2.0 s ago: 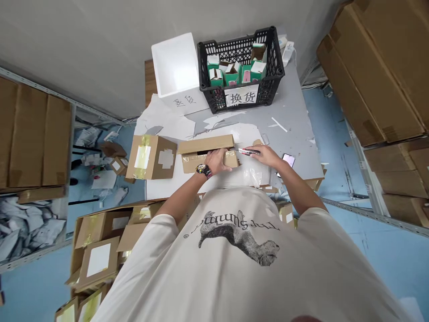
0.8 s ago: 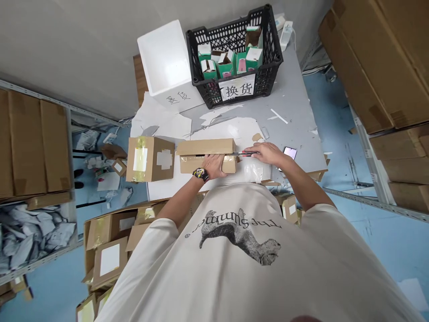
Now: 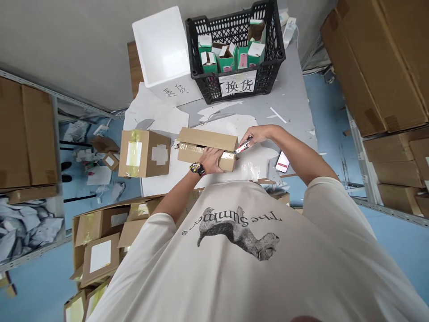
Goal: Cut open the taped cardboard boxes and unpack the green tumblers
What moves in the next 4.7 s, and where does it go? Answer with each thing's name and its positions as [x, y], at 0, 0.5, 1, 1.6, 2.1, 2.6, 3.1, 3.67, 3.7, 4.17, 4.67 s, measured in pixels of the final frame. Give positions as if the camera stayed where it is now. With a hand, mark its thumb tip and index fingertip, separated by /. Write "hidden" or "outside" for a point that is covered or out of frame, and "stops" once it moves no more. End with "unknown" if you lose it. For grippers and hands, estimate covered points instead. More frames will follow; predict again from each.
long brown cardboard box: [207, 148] [208, 149] [208, 149] [208, 148] [209, 147] [211, 147] [209, 147] [224, 154] [224, 154] [231, 151] [232, 151]
red and black utility knife: [243, 146] [246, 149] [246, 150] [247, 153] [249, 153] [247, 160] [264, 160] [196, 157] [193, 159] [180, 168] [185, 165]
left hand: [225, 173]/[226, 151] [225, 173]/[227, 153] [226, 173]/[227, 154] [226, 172]/[227, 150] [226, 171]/[227, 149] [227, 172]/[229, 149] [204, 159]/[196, 139] [205, 165]/[207, 159] [204, 165]/[206, 159] [184, 171]/[187, 168] [189, 166]/[195, 160]
right hand: [247, 150]/[240, 147] [246, 153]/[242, 149] [247, 155]/[242, 150] [248, 158]/[241, 154] [252, 158]/[246, 154] [251, 163]/[243, 159] [266, 165]/[265, 157] [207, 169]/[203, 151] [203, 171]/[197, 154] [210, 169]/[210, 150] [213, 171]/[209, 154]

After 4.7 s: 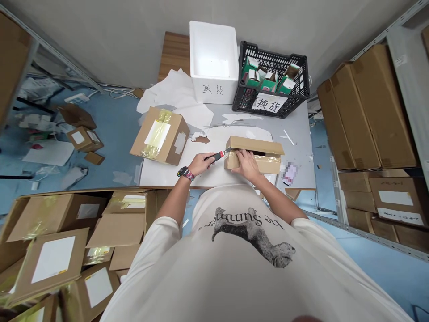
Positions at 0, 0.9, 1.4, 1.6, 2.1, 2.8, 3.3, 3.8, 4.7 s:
long brown cardboard box: [254, 155] [254, 154] [251, 155] [251, 155] [245, 144] [242, 146] [244, 157] stops
red and black utility knife: [215, 157] [198, 156] [200, 160] [200, 160] [200, 160] [200, 160] [200, 160] [201, 153] hidden
left hand: [215, 159]/[218, 156] [199, 162]/[198, 155] [220, 155]/[217, 148] [234, 151]/[230, 146] [223, 159]/[223, 150] [225, 158]/[220, 148] [214, 171]/[216, 159] [204, 156]/[204, 161] [228, 156]/[225, 142]
right hand: [232, 170]/[232, 153] [238, 165]/[237, 153] [275, 151]/[274, 152] [274, 152]/[276, 154] [265, 160]/[266, 156] [260, 163]/[264, 161] [262, 172]/[260, 172] [274, 157]/[272, 153] unknown

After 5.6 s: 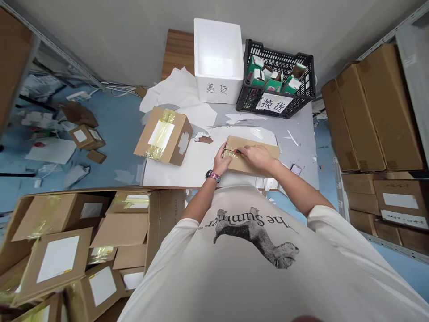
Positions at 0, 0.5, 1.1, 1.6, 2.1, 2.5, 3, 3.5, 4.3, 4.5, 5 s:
red and black utility knife: [239, 151] [251, 153] [288, 162] [292, 162] [287, 160] [276, 157] [281, 169] [278, 165] [301, 153] [298, 157] [285, 159]
left hand: [234, 155]/[226, 142] [232, 155]/[225, 142] [230, 154]/[223, 143] [230, 153]/[223, 143] [254, 161]/[251, 143] [259, 156]/[254, 141] [259, 154]/[255, 141] [259, 154]/[254, 141] [256, 152]/[254, 140] [256, 148]/[253, 138] [257, 159]/[259, 160]
right hand: [244, 153]/[241, 154] [258, 157]/[253, 156] [297, 169]/[288, 165] [301, 170]/[291, 165] [285, 165]/[281, 160] [268, 161]/[269, 153] [282, 174]/[277, 165] [278, 173]/[276, 162] [297, 162]/[297, 155] [299, 163]/[297, 157] [288, 162]/[279, 159]

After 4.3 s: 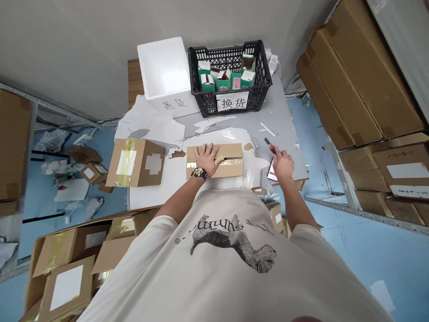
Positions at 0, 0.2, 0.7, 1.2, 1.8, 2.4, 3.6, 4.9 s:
red and black utility knife: [271, 147] [269, 152] [252, 158] [255, 162] [254, 166] [251, 171] [170, 171] [181, 172]
left hand: [223, 157]/[220, 145] [222, 153]/[219, 143] [226, 165]/[230, 164] [235, 175]/[231, 158] [234, 178]/[229, 161] [234, 177]/[229, 160] [171, 174]/[174, 172] [179, 173]/[188, 170]
right hand: [272, 157]/[272, 148] [273, 158]/[273, 151] [256, 161]/[252, 158] [258, 163]/[255, 162] [256, 165]/[258, 172] [250, 169]/[255, 175] [206, 175]/[205, 164] [206, 178]/[206, 166]

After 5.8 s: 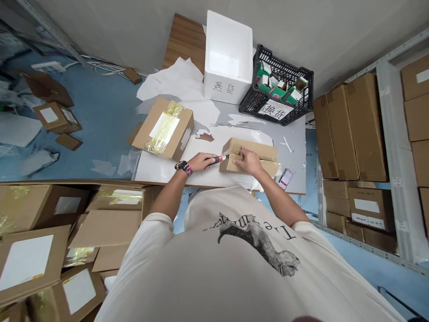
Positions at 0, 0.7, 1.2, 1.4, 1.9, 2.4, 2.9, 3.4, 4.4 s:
long brown cardboard box: [250, 158] [250, 159] [250, 158] [249, 159] [249, 163] [247, 162] [247, 165] [242, 162] [240, 160]
red and black utility knife: [216, 159] [210, 163] [218, 155] [207, 145] [205, 153] [215, 163] stops
left hand: [215, 161]/[218, 160] [207, 168]/[211, 158] [214, 161]/[220, 154] [205, 154]/[211, 147] [202, 165]/[203, 154] [235, 161]/[237, 162] [236, 173]/[239, 166] [225, 166]/[230, 158] [226, 176]/[232, 151]
right hand: [235, 161]/[238, 159] [239, 155]/[237, 143] [238, 154]/[235, 144] [238, 154]/[234, 145] [240, 161]/[239, 154] [250, 169]/[254, 162] [252, 181]/[245, 180] [257, 175]/[254, 165] [263, 152]/[259, 144]

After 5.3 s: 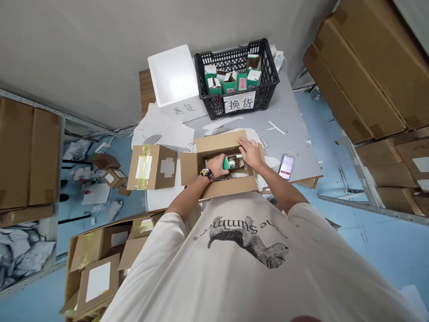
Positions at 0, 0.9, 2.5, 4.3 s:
long brown cardboard box: [224, 165] [223, 163] [226, 164] [223, 132]
green tumbler carton: [231, 163] [225, 161] [221, 168] hidden
right hand: [241, 147]/[237, 141] [231, 161]/[229, 161] [227, 163]/[226, 157] [243, 127]/[247, 116]

